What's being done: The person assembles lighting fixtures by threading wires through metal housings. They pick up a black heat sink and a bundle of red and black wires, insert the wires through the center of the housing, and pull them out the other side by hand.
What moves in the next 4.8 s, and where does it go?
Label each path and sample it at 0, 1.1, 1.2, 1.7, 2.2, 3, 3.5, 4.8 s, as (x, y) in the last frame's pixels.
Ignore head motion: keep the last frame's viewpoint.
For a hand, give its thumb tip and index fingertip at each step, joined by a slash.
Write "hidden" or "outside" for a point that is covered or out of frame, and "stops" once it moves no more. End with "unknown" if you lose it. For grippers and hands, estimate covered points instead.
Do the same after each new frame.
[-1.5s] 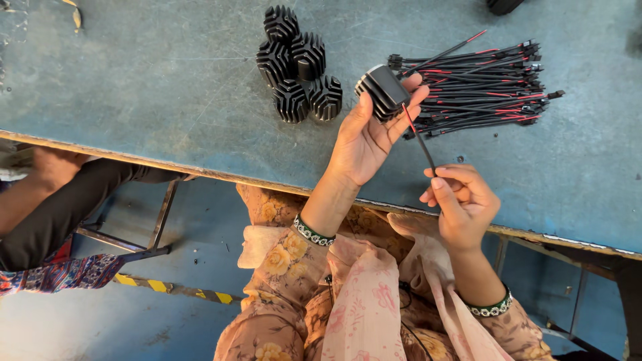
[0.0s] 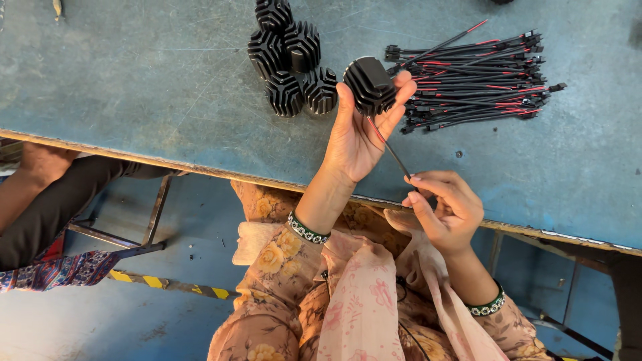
black finned heat sink housing: (369, 85) (365, 96) (366, 95) (385, 103) (387, 110) (369, 139) (400, 162) (417, 155)
red and black connector wire: (398, 160) (427, 156) (426, 154) (454, 141) (463, 155) (414, 198) (424, 198) (430, 143)
left hand: (337, 81)/(391, 69) (328, 81)/(385, 68) (327, 83)/(387, 71) (343, 104)/(397, 90) (347, 108)/(401, 90) (326, 134)/(382, 91) (364, 158)/(414, 105) (447, 171)/(421, 102)
right hand: (415, 191)/(416, 179) (439, 185)/(439, 176) (438, 187)/(440, 176) (460, 175)/(464, 162) (472, 187)/(472, 176) (432, 226)/(435, 216) (432, 219)/(436, 212) (459, 155)/(454, 138)

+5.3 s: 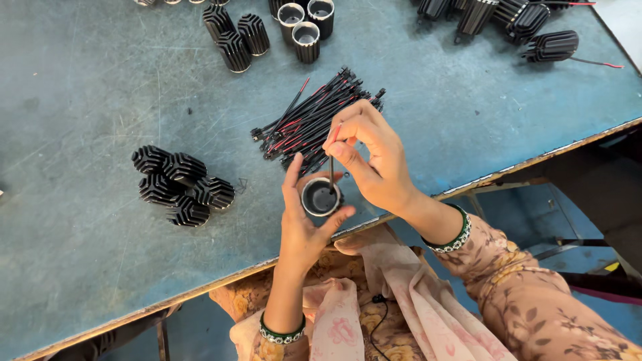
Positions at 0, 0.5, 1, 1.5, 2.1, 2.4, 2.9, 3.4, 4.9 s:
black finned heat sink housing: (321, 197) (424, 52) outside stops
black finned heat sink housing: (306, 42) (306, 42) (306, 42) (299, 45) (249, 114) (249, 114) (245, 112) (269, 166) (246, 181)
black finned heat sink housing: (290, 21) (290, 21) (290, 21) (283, 29) (203, 109) stops
black finned heat sink housing: (321, 17) (321, 17) (321, 17) outside (242, 86) stops
red and black connector wire: (332, 165) (443, 23) outside stops
red and black connector wire: hidden hidden hidden hidden hidden hidden (397, 127) (373, 141) (297, 208)
left hand: (354, 210)/(295, 156) (290, 198)/(264, 173) (285, 194)/(271, 172) (282, 195)/(270, 173) (276, 197)/(266, 173) (272, 194)/(264, 173) (259, 124)/(212, 99) (254, 175)/(267, 156) (216, 191)/(254, 177)
right hand: (330, 146)/(335, 143) (442, 1)/(441, 5) (346, 43)/(352, 18) (299, 70)/(290, 29) (276, 94)/(269, 89) (286, 105)/(286, 104) (374, 125)/(375, 120) (368, 144)/(363, 137) (278, 206)/(279, 199)

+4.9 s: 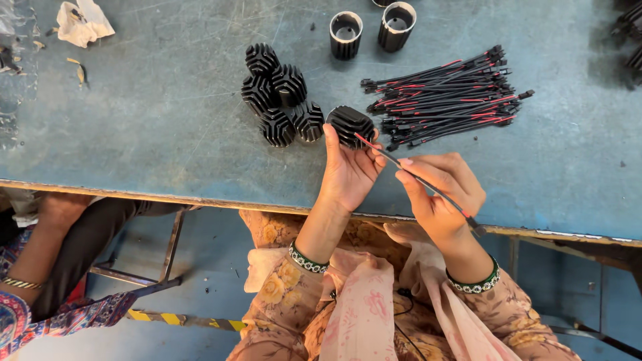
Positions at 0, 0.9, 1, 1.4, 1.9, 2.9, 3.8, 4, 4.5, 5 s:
black finned heat sink housing: (350, 127) (381, 139) (382, 140) (383, 142) (386, 146) (388, 150) (382, 165) (311, 120) (199, 74) (226, 77)
red and black connector wire: (421, 180) (432, 181) (434, 179) (433, 177) (423, 186) (436, 186) (460, 194) (443, 193) (501, 164) (494, 165)
left hand: (323, 126)/(366, 127) (364, 142)/(384, 135) (369, 144)/(388, 135) (371, 142)/(390, 135) (381, 151)/(390, 135) (392, 163)/(390, 146) (392, 186)/(375, 141) (330, 140)/(318, 105) (211, 79)/(187, 57) (329, 57)/outside
right hand: (399, 169)/(409, 163) (405, 165)/(412, 158) (405, 164)/(411, 156) (408, 162)/(415, 155) (409, 166)/(418, 169) (417, 168)/(425, 169) (447, 188)/(453, 184) (436, 192)/(440, 188) (491, 160)/(494, 157) (477, 163)/(482, 156)

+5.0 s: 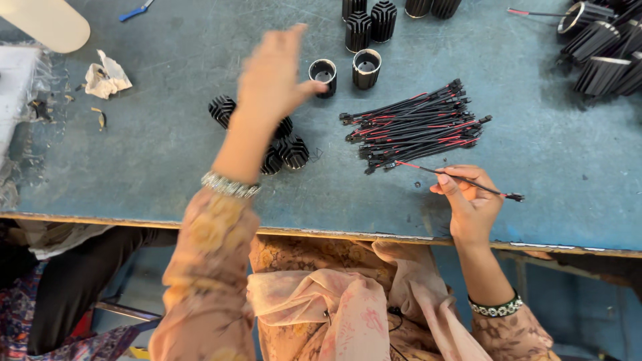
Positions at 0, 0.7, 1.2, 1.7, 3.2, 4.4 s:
black finned heat sink housing: (322, 78) (345, 169) (340, 178) (344, 178) (359, 201) (360, 186)
red and black connector wire: (459, 179) (450, 204) (379, 224) (373, 235) (381, 224) (395, 199)
left hand: (311, 92)/(289, 35) (321, 153)/(360, 165) (313, 164)/(360, 167) (314, 179)/(368, 152) (338, 211)/(381, 157) (344, 199)/(369, 148)
right hand: (444, 178)/(449, 172) (456, 196)/(454, 194) (389, 211)/(404, 208) (387, 221)/(405, 218) (382, 221)/(392, 220) (447, 224)/(450, 218)

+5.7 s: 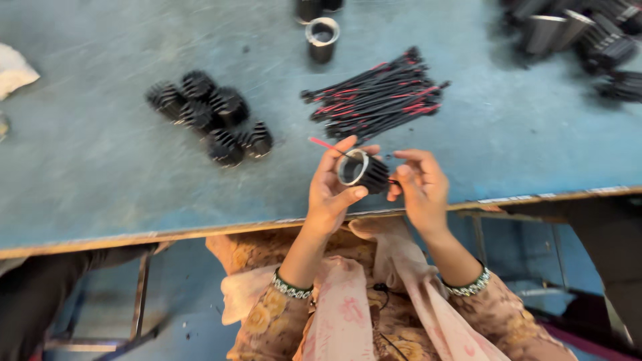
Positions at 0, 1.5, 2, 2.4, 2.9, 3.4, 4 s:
black finned heat sink housing: (363, 171) (575, 47) (572, 57) stops
black finned heat sink housing: (322, 39) (322, 39) (322, 39) (317, 54) (303, 149) (300, 150) (306, 148)
red and black connector wire: (353, 159) (615, 28) (616, 16) (616, 16) hidden hidden hidden
red and black connector wire: hidden hidden hidden hidden (374, 88) (376, 98) (407, 170)
bundle of red and black wires: (377, 99) (377, 99) (377, 99) (377, 99) (364, 88) (370, 78) (370, 78)
left hand: (367, 191)/(353, 138) (389, 176)/(369, 141) (336, 57)/(290, 19) (341, 73)/(296, 41) (324, 162)/(301, 139) (309, 160)/(301, 135) (280, 152)/(324, 135)
right hand: (399, 167)/(395, 160) outside (474, 129)/(471, 123) (463, 124)/(461, 120) (376, 106)/(374, 97) (388, 106)/(388, 100) (384, 169)/(393, 162)

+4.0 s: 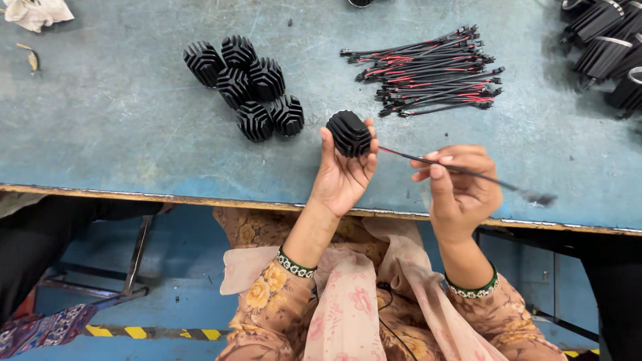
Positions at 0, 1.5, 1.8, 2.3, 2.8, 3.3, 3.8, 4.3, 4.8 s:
black finned heat sink housing: (349, 133) (360, 135) (363, 136) (363, 136) (363, 148) (394, 170) (401, 172) (501, 148) (517, 143)
red and black connector wire: (461, 170) (422, 153) (386, 148) (375, 140) (359, 139) (390, 140) (431, 139) (522, 143) (563, 150)
left hand: (322, 132)/(368, 123) (331, 129)/(374, 129) (334, 130)/(372, 128) (335, 130)/(373, 128) (344, 154)/(375, 127) (396, 198)/(401, 152) (401, 205)/(400, 153) (396, 178)/(398, 143) (373, 156)/(384, 132)
right hand: (437, 165)/(448, 160) (403, 146)/(412, 143) (382, 149)/(387, 140) (395, 195)/(422, 182) (388, 175)/(400, 169) (416, 164)/(418, 141) (417, 149)/(418, 156) (519, 137)/(523, 139) (532, 139)/(545, 132)

